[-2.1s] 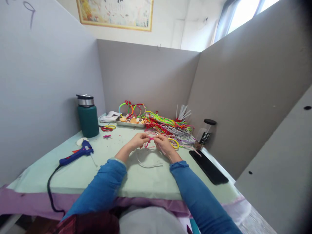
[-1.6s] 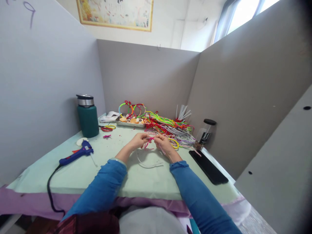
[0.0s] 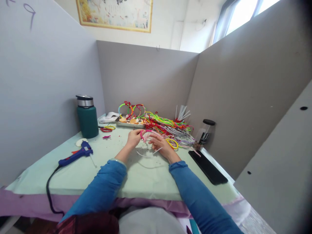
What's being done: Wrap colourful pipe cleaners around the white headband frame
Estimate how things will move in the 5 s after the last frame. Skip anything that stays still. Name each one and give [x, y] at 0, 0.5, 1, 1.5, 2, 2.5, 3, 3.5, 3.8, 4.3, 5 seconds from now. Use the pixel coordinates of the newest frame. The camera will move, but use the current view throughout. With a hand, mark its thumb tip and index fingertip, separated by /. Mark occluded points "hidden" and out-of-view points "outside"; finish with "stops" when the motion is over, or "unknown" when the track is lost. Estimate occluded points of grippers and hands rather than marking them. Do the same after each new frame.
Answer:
white headband frame: [145, 148] [145, 146] [137, 155] [138, 154] [137, 154] [139, 155] [140, 155] [138, 154] stops
hot pink pipe cleaner: [144, 132] [141, 130] [147, 139] [147, 139] [147, 138] [149, 136] [150, 139] [148, 142] [149, 141] [150, 142] [147, 139]
left hand: [146, 131]/[146, 133] [144, 129]/[144, 134] [151, 140]/[145, 145] [150, 139]/[148, 143] [150, 138]/[146, 142] [148, 139]/[151, 138] [149, 139]/[151, 139] [151, 138]/[148, 143] [149, 142]/[150, 142] [149, 144]/[151, 140] [149, 139]/[147, 143]
right hand: [152, 139]/[150, 136] [152, 143]/[150, 145] [157, 135]/[154, 138] [151, 141]/[153, 143] [150, 142]/[152, 144] [152, 140]/[154, 142] [152, 140]/[154, 141] [152, 139]/[153, 141] [152, 139]/[153, 141] [152, 139]/[154, 141] [150, 142]/[152, 143]

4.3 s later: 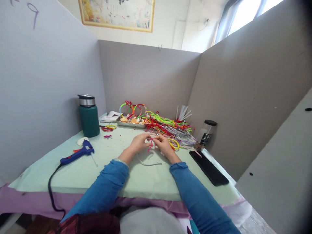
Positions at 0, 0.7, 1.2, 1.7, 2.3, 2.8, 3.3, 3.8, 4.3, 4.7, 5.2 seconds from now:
left hand: [150, 144]/[151, 140] [150, 139]/[148, 142] [149, 137]/[147, 139] [148, 139]/[152, 137] [150, 139]/[151, 141] [152, 139]/[148, 144] [149, 141]/[150, 141] [150, 140]/[151, 139] [152, 139]/[149, 143] [149, 136]/[149, 138] [149, 139]/[152, 137]

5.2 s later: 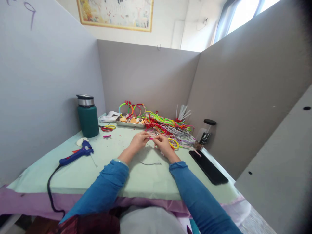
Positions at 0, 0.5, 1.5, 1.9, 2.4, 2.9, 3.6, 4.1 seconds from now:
left hand: [149, 139]/[152, 137] [149, 139]/[150, 141] [148, 141]/[149, 141] [149, 141]/[149, 141] [151, 139]/[148, 143] [149, 138]/[148, 142] [148, 137]/[151, 137] [148, 139]/[150, 139]

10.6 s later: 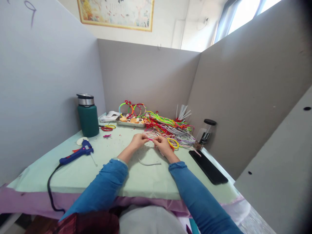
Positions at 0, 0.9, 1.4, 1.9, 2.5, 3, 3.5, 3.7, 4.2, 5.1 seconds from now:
white headband frame: [139, 155] [138, 153] [136, 151] [135, 148] [139, 149] [139, 148] [137, 149] stops
hot pink pipe cleaner: [150, 140] [150, 139] [150, 137] [146, 134] [148, 136] [148, 136] [151, 140] [151, 141] [152, 143] [151, 143]
light purple pipe cleaner: hidden hidden hidden hidden hidden hidden hidden [172, 137] [157, 136] [153, 138]
left hand: [149, 140]/[148, 141] [148, 141]/[146, 141] [146, 137]/[143, 138] [142, 134]/[141, 137] [144, 134]/[142, 138] [143, 135]/[142, 139] [149, 137]/[146, 142] [149, 138]/[146, 143] [151, 141]/[148, 144] [149, 140]/[149, 143]
right hand: [153, 140]/[154, 142] [152, 140]/[153, 142] [160, 132]/[158, 136] [155, 138]/[156, 142] [153, 140]/[155, 145] [160, 135]/[159, 139] [173, 139]/[174, 141] [174, 134]/[174, 136] [162, 136]/[161, 137] [156, 138]/[156, 140]

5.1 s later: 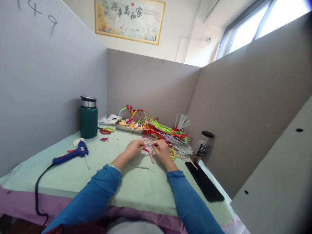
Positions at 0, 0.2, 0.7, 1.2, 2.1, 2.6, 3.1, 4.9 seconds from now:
left hand: [145, 147]/[145, 150] [144, 146]/[144, 147] [146, 145]/[144, 143] [144, 146]/[142, 146] [148, 151]/[145, 150] [143, 140]/[141, 141] [132, 134]/[128, 135] unknown
right hand: [153, 146]/[152, 147] [155, 145]/[154, 146] [155, 145]/[155, 147] [155, 145]/[155, 147] [156, 145]/[154, 148] [162, 141]/[161, 144] [159, 143]/[157, 145] [159, 145]/[157, 146]

